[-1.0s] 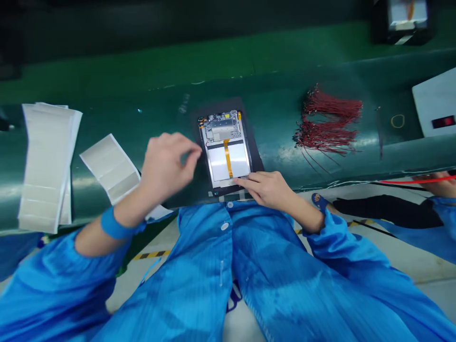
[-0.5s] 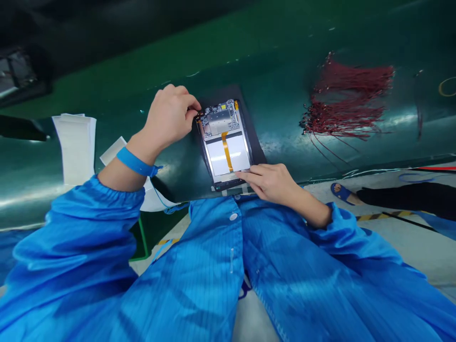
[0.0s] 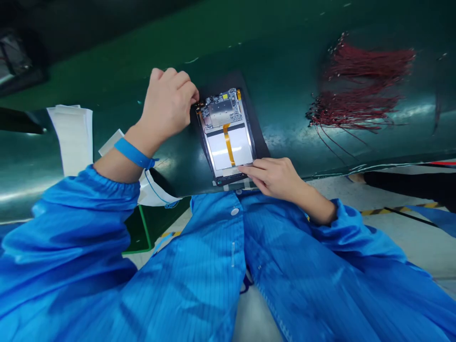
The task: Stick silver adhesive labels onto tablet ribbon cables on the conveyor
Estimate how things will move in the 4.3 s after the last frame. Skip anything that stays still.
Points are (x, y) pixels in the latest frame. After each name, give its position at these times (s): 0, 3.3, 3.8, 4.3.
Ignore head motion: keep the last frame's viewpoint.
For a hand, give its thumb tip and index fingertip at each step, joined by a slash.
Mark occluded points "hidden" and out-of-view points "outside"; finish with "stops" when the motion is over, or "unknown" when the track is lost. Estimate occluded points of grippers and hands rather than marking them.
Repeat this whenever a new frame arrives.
right hand: (252, 174)/(239, 169) (270, 141)/(260, 139) (357, 101)/(344, 102) (334, 94)/(337, 85)

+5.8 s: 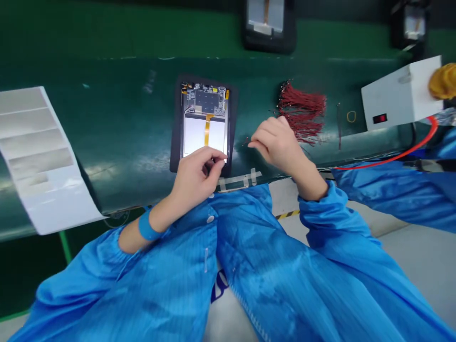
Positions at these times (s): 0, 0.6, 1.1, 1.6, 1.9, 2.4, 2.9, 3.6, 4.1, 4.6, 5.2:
backing sheet of silver labels: (41, 160) (41, 160) (41, 160) (41, 160) (41, 160) (41, 160) (41, 160) (41, 160) (37, 206) (57, 205) (64, 212)
silver adhesive label: hidden hidden hidden hidden hidden hidden hidden hidden hidden (53, 229) (57, 216)
thin red wire: (247, 144) (256, 141) (242, 151) (208, 168) (211, 169) (214, 166) (216, 166) hidden hidden hidden hidden
left hand: (223, 162)/(227, 161) (253, 143)/(252, 145) (246, 153)/(240, 157) (188, 177)/(190, 172) (198, 179)/(206, 172) (200, 176)/(212, 167) (207, 179)/(217, 169) (86, 210)/(10, 212) (36, 227)/(2, 221) (47, 233)/(28, 212) (30, 228)/(64, 237)
right hand: (246, 143)/(251, 146) (281, 137)/(277, 129) (246, 151)/(245, 157) (223, 167)/(223, 174) (217, 167)/(217, 172) (218, 167)/(217, 176) (222, 169)/(219, 169) (234, 152)/(233, 154) (119, 186)/(113, 181) (65, 225)/(64, 211) (75, 207)/(60, 208)

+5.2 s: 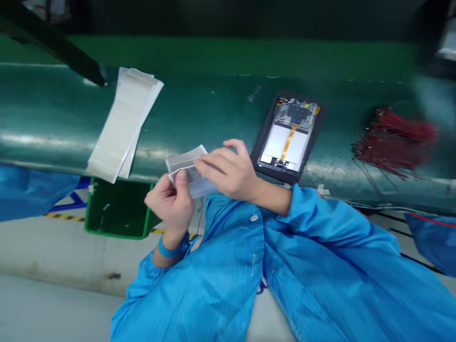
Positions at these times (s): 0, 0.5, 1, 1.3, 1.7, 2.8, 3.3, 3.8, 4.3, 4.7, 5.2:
backing sheet of silver labels: (190, 171) (195, 164) (179, 134) stops
silver adhesive label: (189, 172) (195, 155) (278, 148) (285, 159) (272, 159) (273, 160) (272, 161) (273, 161) (277, 159) stops
left hand: (179, 174)/(184, 188) (178, 164)/(187, 169) (170, 145)/(144, 121) (256, 167)/(262, 155) (251, 168)/(270, 155) (256, 169)/(272, 158) (255, 170)/(271, 158) (271, 179)/(282, 165) (273, 174)/(280, 167) (271, 97)/(272, 96) (280, 96)/(276, 100)
right hand: (201, 169)/(191, 167) (202, 158)/(195, 159) (290, 147)/(292, 149) (295, 158)/(297, 161) (282, 161)/(282, 164) (283, 163)/(285, 166) (289, 162)/(289, 167) (292, 166)/(288, 168) (305, 162)/(303, 166) (308, 159)/(302, 163) (309, 159)/(304, 161)

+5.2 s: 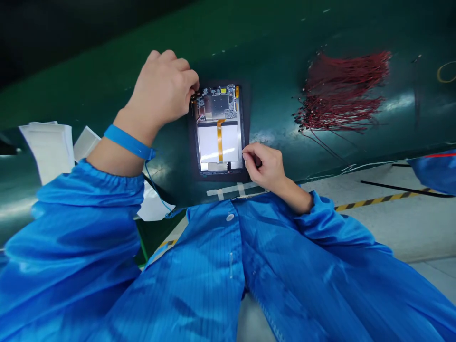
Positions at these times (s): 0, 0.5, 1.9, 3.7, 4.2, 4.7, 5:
open tablet in black tray: (219, 130) (219, 130) (213, 127) outside stops
left hand: (193, 91)/(196, 95) (179, 85)/(181, 80) (200, 168)/(196, 159) unknown
right hand: (248, 156)/(244, 160) (247, 156)/(244, 161) (251, 146)/(245, 150) (207, 102)/(204, 105) (202, 106)/(205, 107) (245, 70)/(245, 76) (229, 157)/(221, 144)

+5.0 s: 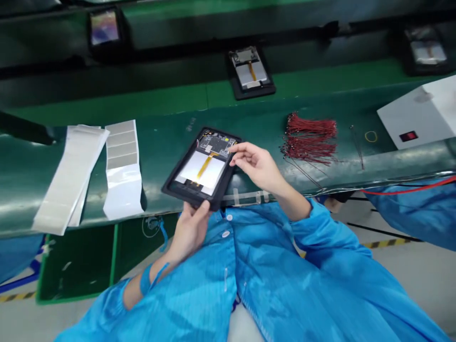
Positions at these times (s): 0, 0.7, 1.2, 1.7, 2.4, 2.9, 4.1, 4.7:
open tablet in black tray: (203, 167) (219, 161) stops
backing sheet of silver labels: (123, 169) (123, 169) (123, 169) (123, 169) (123, 169) (123, 169) (129, 174) (110, 167)
left hand: (210, 197)/(207, 192) (223, 189)/(222, 196) (213, 205)/(218, 205) (204, 198)/(198, 185) (213, 207)/(222, 199) (219, 205)/(227, 198) (129, 186)/(105, 185) (162, 180)/(162, 178)
right hand: (233, 160)/(229, 152) (226, 196)/(212, 187) (228, 203)/(228, 208) (231, 199)/(231, 202) (229, 198)/(231, 201) (230, 198)/(232, 201) (220, 187)/(211, 177) (241, 160)/(239, 163)

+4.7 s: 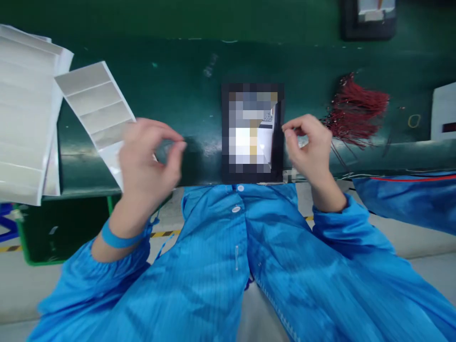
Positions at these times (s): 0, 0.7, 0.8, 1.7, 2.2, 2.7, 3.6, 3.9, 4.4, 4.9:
backing sheet of silver labels: (100, 116) (110, 165) (123, 180) (136, 179) (125, 158) (143, 133) stops
silver adhesive label: hidden hidden hidden (151, 178) (186, 177) (248, 168) stops
left hand: (182, 147)/(178, 144) (149, 193)/(122, 200) (154, 199)/(145, 201) (147, 192)/(140, 182) (106, 168)/(118, 163) unknown
right hand: (288, 132)/(281, 135) (257, 159)/(251, 164) (209, 186)/(200, 176) (158, 176)/(156, 173) (202, 167)/(197, 166) (257, 167)/(257, 172) (254, 166)/(255, 171) (264, 164)/(261, 166) (263, 174)/(252, 169) (263, 173)/(254, 172)

